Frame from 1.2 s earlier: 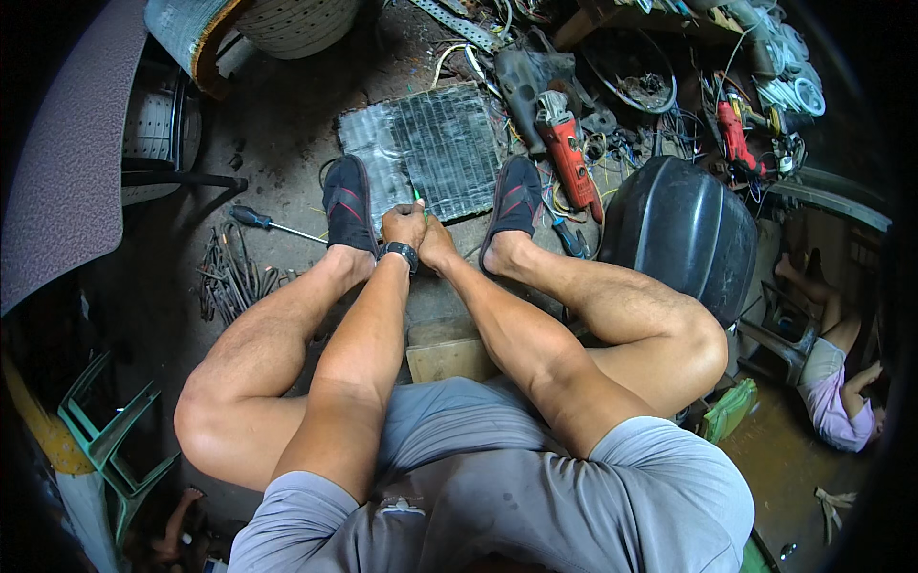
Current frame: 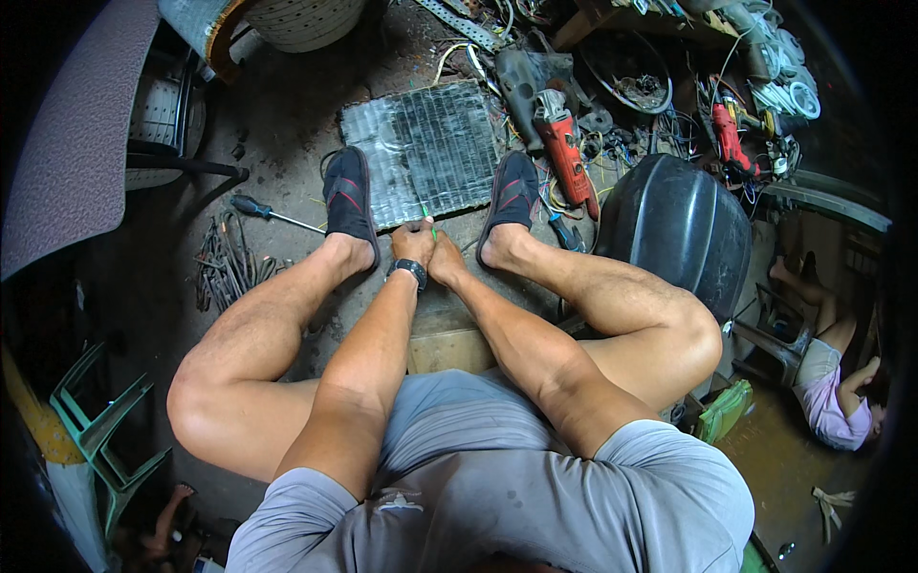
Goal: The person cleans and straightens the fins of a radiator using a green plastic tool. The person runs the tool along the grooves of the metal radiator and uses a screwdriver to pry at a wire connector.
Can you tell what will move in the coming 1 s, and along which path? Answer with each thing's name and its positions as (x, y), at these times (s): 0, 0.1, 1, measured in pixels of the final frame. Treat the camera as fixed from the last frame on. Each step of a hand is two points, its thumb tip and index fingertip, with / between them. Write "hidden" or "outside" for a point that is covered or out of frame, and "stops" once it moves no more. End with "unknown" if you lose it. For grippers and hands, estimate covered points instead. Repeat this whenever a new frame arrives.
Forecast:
green plastic tool: (430, 226) (432, 231) (448, 252)
left hand: (428, 219)/(422, 230) (429, 224)/(423, 233) (444, 244)/(434, 252)
right hand: (417, 249)/(431, 240) (420, 252)/(432, 247) (440, 272)/(446, 270)

